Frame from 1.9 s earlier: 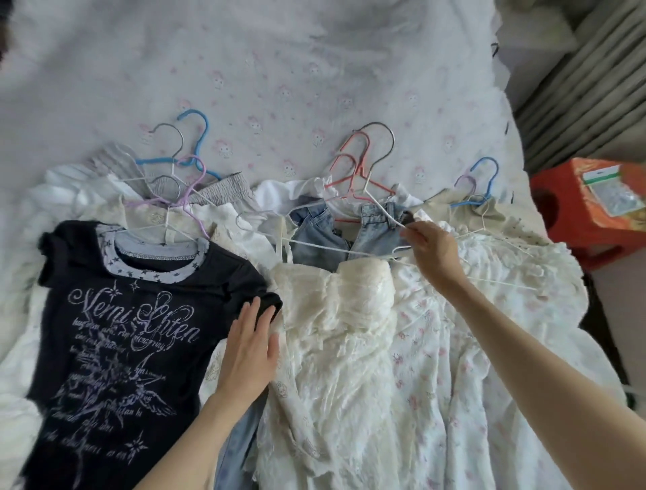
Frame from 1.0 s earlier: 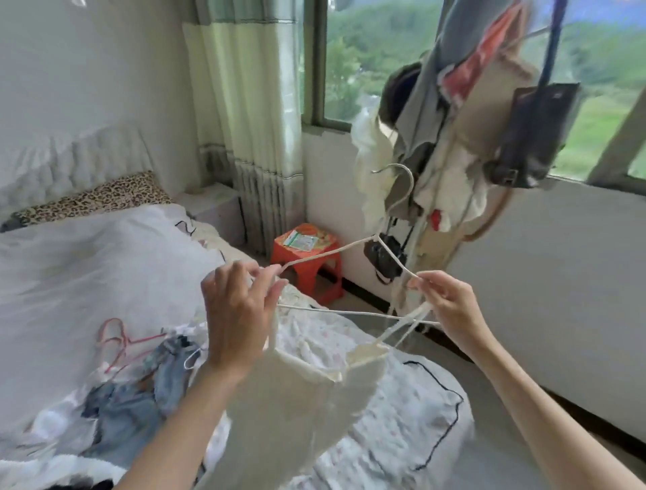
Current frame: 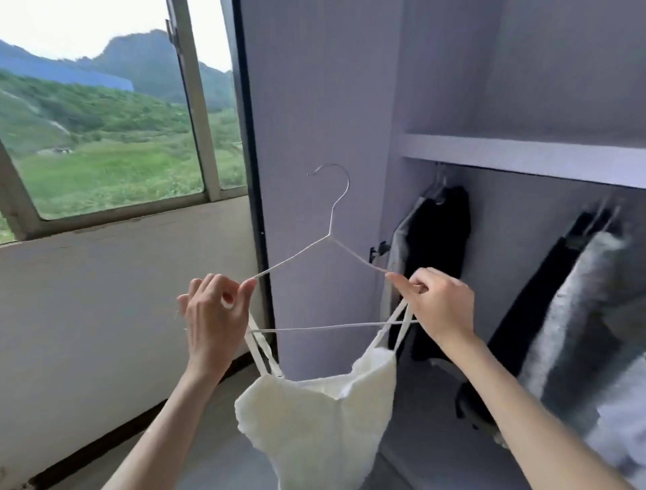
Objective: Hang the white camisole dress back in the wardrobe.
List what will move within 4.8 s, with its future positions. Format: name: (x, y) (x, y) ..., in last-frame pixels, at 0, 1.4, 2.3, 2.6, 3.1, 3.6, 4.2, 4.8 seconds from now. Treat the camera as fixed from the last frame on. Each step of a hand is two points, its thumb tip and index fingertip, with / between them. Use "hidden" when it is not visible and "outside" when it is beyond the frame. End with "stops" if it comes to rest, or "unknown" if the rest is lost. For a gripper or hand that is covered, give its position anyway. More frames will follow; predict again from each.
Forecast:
white camisole dress on hanger: (323, 434) (447, 428) (419, 410) (442, 366) (465, 315) (469, 324) (471, 331) (433, 416)
left hand: (254, 280)/(243, 301) (473, 252)/(476, 256) (440, 263)/(442, 250) (453, 216)/(460, 195) (467, 183)/(476, 153) (463, 185)/(475, 158) (391, 399)/(398, 384) (394, 461)/(397, 441)
right hand: (393, 270)/(416, 297) (562, 336)/(554, 343) (486, 322)/(468, 324) (490, 267)/(492, 275) (524, 223)/(515, 227) (511, 233)/(511, 235) (428, 406)/(438, 410) (414, 458)/(434, 461)

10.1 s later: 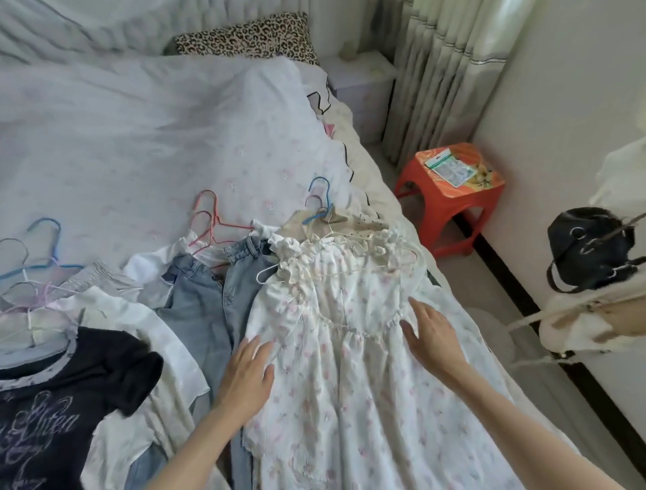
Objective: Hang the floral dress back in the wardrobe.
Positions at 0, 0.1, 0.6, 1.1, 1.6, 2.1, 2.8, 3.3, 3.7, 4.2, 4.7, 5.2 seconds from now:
white floral dress on hanger: (358, 369) (358, 369) (356, 343) (353, 336) (416, 378) outside hidden hidden hidden hidden hidden hidden
left hand: (270, 358)/(271, 333) (266, 328)/(268, 309) (288, 284)/(278, 268) (278, 241)/(278, 243) (376, 175)/(348, 183) unknown
right hand: (404, 319)/(411, 296) (394, 293)/(401, 273) (384, 255)/(400, 252) (410, 234)/(417, 232) outside unknown

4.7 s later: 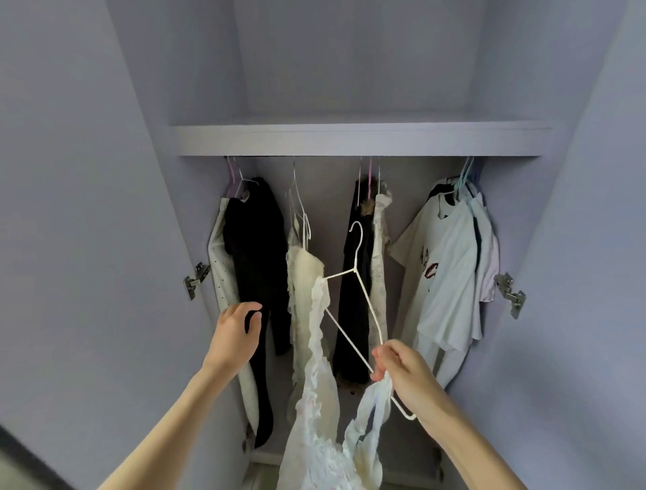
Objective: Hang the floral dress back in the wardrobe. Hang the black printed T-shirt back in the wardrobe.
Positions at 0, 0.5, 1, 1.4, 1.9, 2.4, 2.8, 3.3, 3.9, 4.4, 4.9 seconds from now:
white camisole dress on hanger: (302, 303) (302, 303) (302, 303) (302, 303) (303, 312) (304, 316) (305, 316) (298, 345) (308, 302) stops
white floral dress on hanger: (328, 445) (338, 367) (326, 306) (315, 318) (328, 316) (330, 321) (320, 314) (318, 333) (328, 324) stops
left hand: (255, 311)/(259, 301) (261, 225)/(266, 212) (258, 148)/(256, 123) (261, 148)/(257, 123) (320, 211)/(311, 204) (308, 211)/(311, 212) (313, 217)/(313, 207) (304, 247)/(301, 233) (174, 441)/(154, 416) unknown
right hand: (378, 343)/(368, 354) (344, 261)/(338, 265) (324, 204)/(320, 207) (322, 213)/(320, 217) (329, 213)/(322, 216) (315, 220)/(316, 209) (314, 222)/(307, 217) (316, 247)/(319, 235) (210, 364)/(200, 337) outside unknown

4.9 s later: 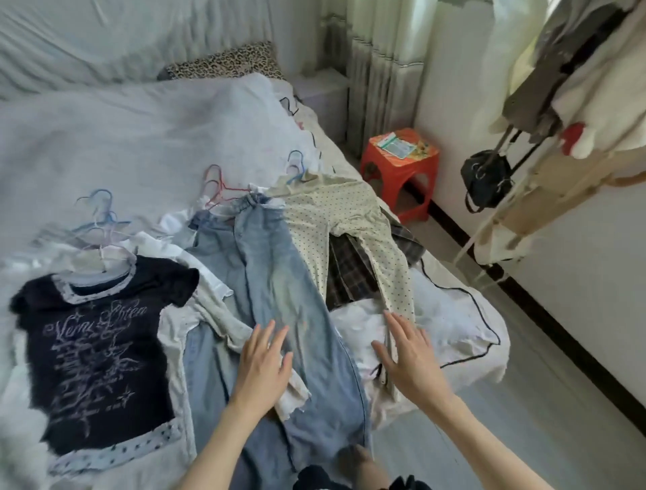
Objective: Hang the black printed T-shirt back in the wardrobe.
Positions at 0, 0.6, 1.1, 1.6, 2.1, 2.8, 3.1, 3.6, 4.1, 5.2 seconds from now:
black printed T-shirt on hanger: (101, 354) (101, 354) (101, 354) (100, 351) (92, 324) (364, 291) (552, 327) outside outside hidden
left hand: (292, 345)/(284, 319) (201, 329)/(195, 326) (150, 323)/(131, 321) (152, 337)/(146, 327) (88, 293)/(86, 285) (350, 205)/(342, 215) (591, 208)/(577, 215) outside unknown
right hand: (376, 338)/(384, 306) (251, 278)/(260, 268) (162, 265)/(163, 253) (140, 262)/(148, 265) (153, 246)/(153, 251) (493, 264)/(482, 258) outside unknown

